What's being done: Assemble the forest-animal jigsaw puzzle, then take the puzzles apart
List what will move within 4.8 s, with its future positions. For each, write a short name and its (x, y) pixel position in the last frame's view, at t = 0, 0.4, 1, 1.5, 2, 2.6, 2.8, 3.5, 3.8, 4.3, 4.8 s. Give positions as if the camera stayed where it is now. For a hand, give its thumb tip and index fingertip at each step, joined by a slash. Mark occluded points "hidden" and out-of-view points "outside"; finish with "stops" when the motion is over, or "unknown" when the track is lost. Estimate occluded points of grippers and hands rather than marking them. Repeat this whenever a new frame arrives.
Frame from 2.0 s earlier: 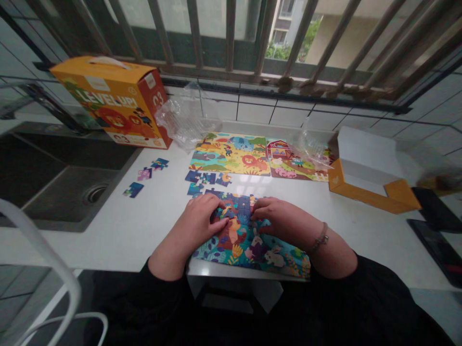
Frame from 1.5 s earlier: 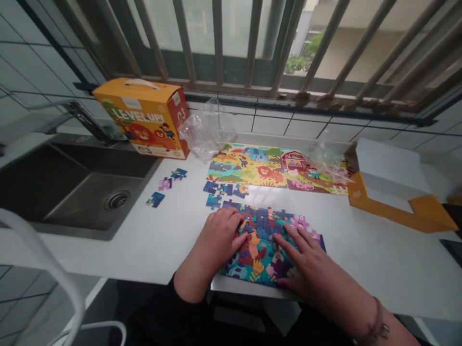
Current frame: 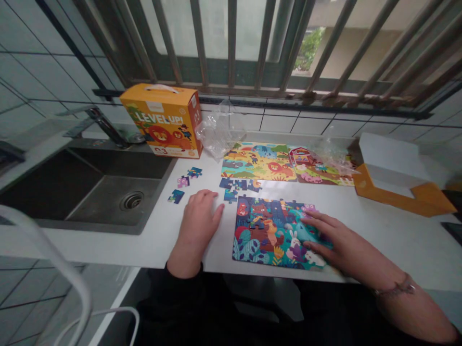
dark blue corner puzzle piece with green patch: (176, 196) (181, 197) (181, 199) (187, 202) (187, 204) (206, 199) (222, 190) (259, 185) (263, 189) (264, 189) (277, 191)
pink puzzle piece: (183, 182) (183, 182) (183, 182) (183, 182) (180, 183) (322, 200) (324, 209) (319, 208) stops
left hand: (219, 205)/(216, 195) (183, 200)/(178, 195) (184, 202)/(178, 195) (192, 205)/(185, 197) (190, 208)/(185, 200) (210, 198)/(203, 194) (226, 189)/(218, 183) (264, 186)/(251, 179) (266, 189)/(254, 182) (267, 191)/(254, 183) (279, 199)/(270, 185)
right hand: (305, 240)/(299, 221) (361, 244)/(354, 238) (320, 212)/(316, 211) (213, 191)/(211, 188) (183, 187)/(176, 179) (325, 204)/(322, 199) (328, 213)/(322, 208) (324, 211)/(318, 212) (322, 212)/(318, 214) (321, 212)/(318, 207) (307, 195)/(303, 186)

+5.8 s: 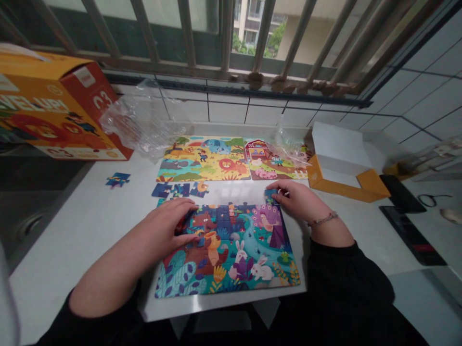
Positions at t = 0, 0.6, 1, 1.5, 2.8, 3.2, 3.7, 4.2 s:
left hand: (197, 236)/(198, 213) (194, 240)/(195, 213) (181, 239)/(179, 211) (185, 251)/(185, 235) (217, 244)/(215, 235) (217, 241)/(215, 235) (216, 239)/(215, 234) (204, 224)/(204, 219)
right hand: (275, 196)/(268, 192) (273, 200)/(268, 195) (273, 202)/(269, 196) (272, 202)/(268, 195) (248, 198)/(242, 194) (249, 197)/(240, 193) (248, 200)/(241, 195) (247, 200)/(243, 197)

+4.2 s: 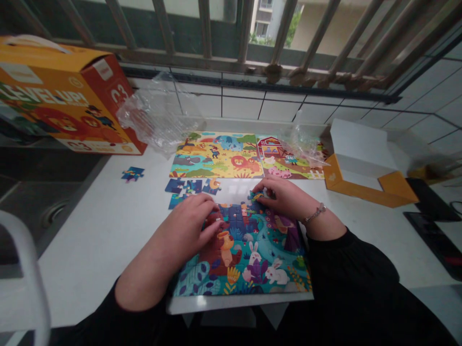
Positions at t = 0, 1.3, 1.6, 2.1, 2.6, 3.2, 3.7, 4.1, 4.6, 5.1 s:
dark blue and teal puzzle piece: (175, 202) (209, 205) (238, 208) (243, 196) stops
left hand: (218, 221)/(217, 216) (215, 212)/(218, 204) (226, 222)/(229, 207) (223, 227)/(222, 224) (223, 226)/(222, 224) (220, 222)/(220, 220) (208, 200)/(211, 192) (213, 195)/(208, 185) (218, 194)/(209, 192) (209, 192)/(207, 184)
right hand: (260, 199)/(256, 195) (245, 211)/(241, 204) (240, 211)/(238, 203) (246, 194)/(243, 191) (245, 195)/(244, 192) (244, 200)/(242, 193) (249, 194)/(242, 188) (260, 190)/(250, 195) (258, 188)/(252, 190) (228, 192)/(220, 189)

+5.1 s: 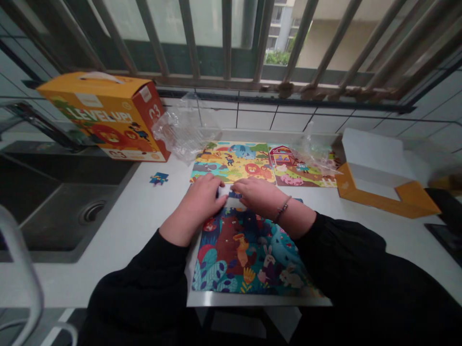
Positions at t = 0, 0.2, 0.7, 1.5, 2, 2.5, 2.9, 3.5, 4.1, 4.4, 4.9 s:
blue puzzle piece with yellow moon: (235, 191) (235, 193) (235, 185) (243, 203) stops
dark blue edge puzzle piece: (212, 190) (212, 190) (212, 190) (215, 193) (216, 193) (235, 190) (232, 197) (233, 200) stops
navy corner puzzle piece: (194, 189) (194, 189) (194, 189) (194, 189) (194, 189) (194, 189) (194, 189) (194, 189) (198, 191) (209, 191) (216, 200)
left hand: (225, 196)/(223, 189) (208, 197)/(207, 184) (212, 199)/(213, 191) (214, 199)/(211, 190) (214, 200)/(215, 189) (231, 196)/(225, 192) (228, 200)/(227, 191) (227, 203)/(226, 200) (202, 198)/(195, 192) (207, 194)/(205, 189) (212, 197)/(217, 195)
right hand: (243, 196)/(236, 194) (242, 198)/(229, 191) (238, 190)/(245, 189) (242, 202)/(244, 197) (242, 202)/(242, 198) (241, 195)/(240, 184) (236, 200)/(233, 194) (231, 207)/(228, 197) (234, 206)/(229, 196) (235, 202)/(231, 193) (235, 202)/(231, 194)

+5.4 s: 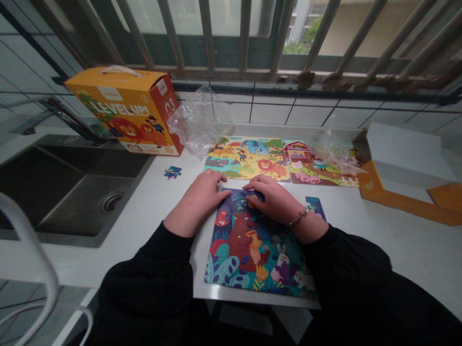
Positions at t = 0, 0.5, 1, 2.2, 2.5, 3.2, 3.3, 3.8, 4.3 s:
blue puzzle piece with yellow streak: (173, 172) (177, 172) (250, 184) (302, 198) stops
left hand: (227, 188)/(223, 182) (184, 174)/(172, 165) (248, 188)/(243, 178) (244, 198)/(242, 197) (244, 197)/(242, 197) (245, 197)/(242, 197) (245, 198)/(242, 197) (245, 198)/(242, 198) (255, 202)/(252, 193)
right hand: (248, 198)/(243, 191) (250, 195)/(246, 187) (254, 189)/(252, 181) (300, 199)/(301, 195) (298, 200)/(301, 196) (297, 208)/(297, 196) (297, 208)/(297, 196) (304, 184)/(302, 181) (276, 227)/(279, 200)

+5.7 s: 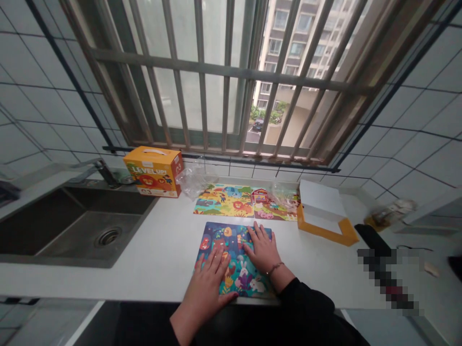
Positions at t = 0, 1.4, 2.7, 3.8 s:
forest-animal jigsaw puzzle: (237, 259) (237, 259) (230, 250) (232, 248)
left hand: (232, 295)/(230, 258) (189, 265)/(187, 245) (197, 220)/(197, 223) (198, 222)/(196, 231)
right hand: (247, 246)/(249, 229) (264, 255)/(264, 238) (265, 220)/(263, 221) (266, 221)/(267, 226)

